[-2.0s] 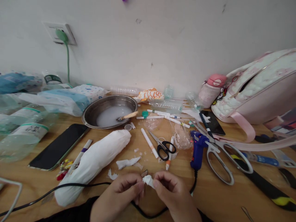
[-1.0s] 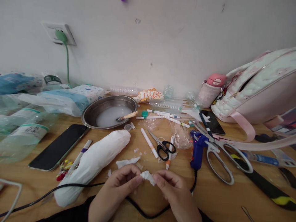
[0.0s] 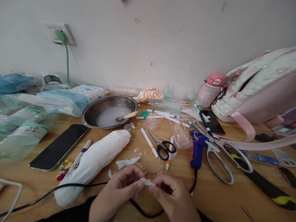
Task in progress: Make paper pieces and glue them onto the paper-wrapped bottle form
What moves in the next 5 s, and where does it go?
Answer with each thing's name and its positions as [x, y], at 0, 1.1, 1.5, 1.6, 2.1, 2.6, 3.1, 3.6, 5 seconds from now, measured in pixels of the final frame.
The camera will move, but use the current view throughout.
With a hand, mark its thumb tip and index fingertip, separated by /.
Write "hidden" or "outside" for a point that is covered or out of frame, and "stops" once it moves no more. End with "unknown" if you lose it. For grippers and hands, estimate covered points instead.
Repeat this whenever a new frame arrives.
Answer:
small twisted white paper piece: [148, 183] [146, 180] [148, 187] [148, 186] [149, 188] [150, 190] [150, 184] [151, 183] [153, 177]
left hand: [148, 182]/[144, 183] [144, 183]/[143, 183] [150, 182]/[140, 192] [149, 183]/[141, 192] [144, 188]/[142, 198] [150, 187]/[143, 198] [150, 188]/[146, 197] [148, 192]/[139, 204] [103, 139]/[106, 127]
right hand: [149, 185]/[151, 193] [155, 175]/[150, 182] [147, 190]/[146, 187] [148, 188]/[147, 190] [154, 174]/[149, 186] [156, 177]/[159, 186] [155, 182]/[156, 189] [156, 180]/[157, 187] [156, 176]/[156, 182]

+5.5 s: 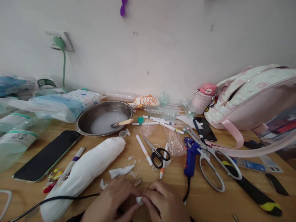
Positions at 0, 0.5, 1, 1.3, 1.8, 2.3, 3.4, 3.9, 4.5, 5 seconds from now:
small twisted white paper piece: [139, 200] [142, 190] [142, 191] [140, 196] [144, 201] [146, 208] [143, 192] [143, 191] [141, 201] [141, 194]
thin white tissue strip: [167, 154] [167, 154] [166, 167] [147, 174] [147, 190] [146, 193] [135, 199] [134, 201] [143, 208] [146, 199]
left hand: [135, 202]/[139, 200] [135, 188]/[133, 196] [139, 187]/[134, 195] [136, 190]/[134, 195] [140, 197]/[138, 202] [143, 204]/[140, 210] [139, 189]/[135, 196] [141, 193]/[140, 195] [142, 196]/[144, 196] [142, 197]/[142, 189]
right hand: [145, 198]/[141, 199] [172, 166]/[168, 162] [173, 170]/[175, 175] [159, 178]/[158, 186] [149, 190]/[149, 182] [147, 191]/[148, 184] [164, 180]/[156, 175] [152, 186]/[152, 192] [146, 199]/[147, 203] [144, 198]/[145, 193]

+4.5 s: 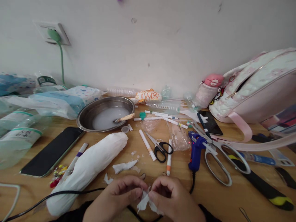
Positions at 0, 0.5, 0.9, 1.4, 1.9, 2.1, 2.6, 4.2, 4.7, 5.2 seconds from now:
small twisted white paper piece: [146, 196] [146, 190] [145, 190] [145, 193] [145, 193] [145, 192] [145, 192] [147, 192] [147, 185] [144, 187]
thin white tissue strip: [148, 204] [151, 195] [152, 188] [152, 198] [157, 192] [158, 193] [158, 199] hidden hidden hidden
left hand: [146, 192]/[148, 191] [147, 193]/[146, 184] [145, 193]/[145, 180] [145, 196]/[144, 180] [144, 194]/[145, 177] [143, 195]/[145, 178] [143, 194]/[145, 177] [144, 182]/[143, 203] [144, 196]/[137, 188] [145, 197]/[139, 184]
right hand: [150, 194]/[151, 198] [148, 193]/[149, 188] [157, 179]/[154, 172] [151, 187]/[153, 192] [158, 182]/[157, 172] [158, 185]/[160, 180] [156, 181]/[157, 185] [155, 184]/[155, 197] [155, 180]/[153, 191] [152, 184]/[151, 193]

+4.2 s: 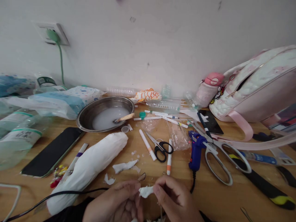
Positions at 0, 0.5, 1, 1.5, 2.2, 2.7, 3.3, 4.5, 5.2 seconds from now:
small twisted white paper piece: [147, 192] [146, 184] [144, 186] [142, 190] [141, 192] [140, 195] [141, 192] [144, 186] [146, 188]
left hand: [144, 182]/[143, 203] [143, 196]/[137, 187] [145, 197]/[138, 184] [144, 201]/[138, 184] [144, 203]/[139, 186] [145, 184]/[138, 186] [148, 191]/[145, 197] [146, 192]/[144, 199] [145, 186]/[146, 189]
right hand: [154, 184]/[155, 197] [155, 180]/[152, 190] [152, 184]/[151, 193] [151, 189]/[150, 198] [150, 189]/[149, 196] [148, 194]/[147, 200] [149, 190]/[149, 198] [140, 199]/[141, 205] [146, 192]/[144, 201]

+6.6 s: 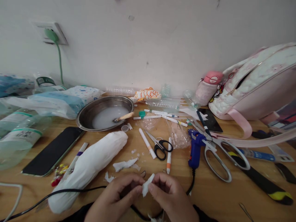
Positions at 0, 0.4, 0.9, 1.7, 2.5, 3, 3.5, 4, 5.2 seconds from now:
small twisted white paper piece: [148, 185] [144, 185] [144, 184] [144, 182] [145, 192] [144, 199] [143, 195] [142, 176] [142, 190]
left hand: [144, 188]/[147, 189] [147, 191]/[138, 196] [149, 189]/[137, 195] [148, 189]/[140, 199] [142, 182]/[143, 188] [141, 188]/[136, 195] [142, 183]/[135, 190] [138, 169]/[134, 178] [139, 182]/[137, 190]
right hand: [149, 185]/[151, 192] [146, 186]/[145, 190] [149, 183]/[148, 191] [149, 189]/[141, 188] [149, 193]/[146, 196] [149, 200]/[146, 204] [150, 191]/[146, 204] [158, 170]/[161, 186] [146, 191]/[140, 191]

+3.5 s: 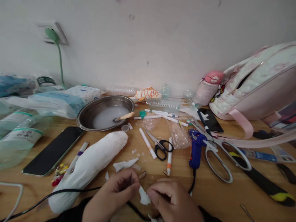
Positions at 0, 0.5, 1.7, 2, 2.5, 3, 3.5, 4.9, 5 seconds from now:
small twisted white paper piece: [144, 195] [143, 177] [142, 191] [143, 205] [143, 197] [143, 184] [150, 184] [144, 192] [144, 194]
left hand: [142, 183]/[136, 191] [138, 169]/[134, 178] [140, 182]/[137, 191] [142, 193]/[140, 207] [142, 186]/[138, 196] [140, 175]/[135, 187] [146, 193]/[141, 201] [148, 190]/[146, 195] [146, 188]/[144, 190]
right hand: [150, 191]/[146, 204] [159, 170]/[161, 187] [147, 192]/[140, 192] [146, 203]/[145, 209] [148, 188]/[146, 203] [148, 187]/[148, 192] [155, 174]/[155, 184] [147, 184]/[146, 192] [146, 185]/[148, 195]

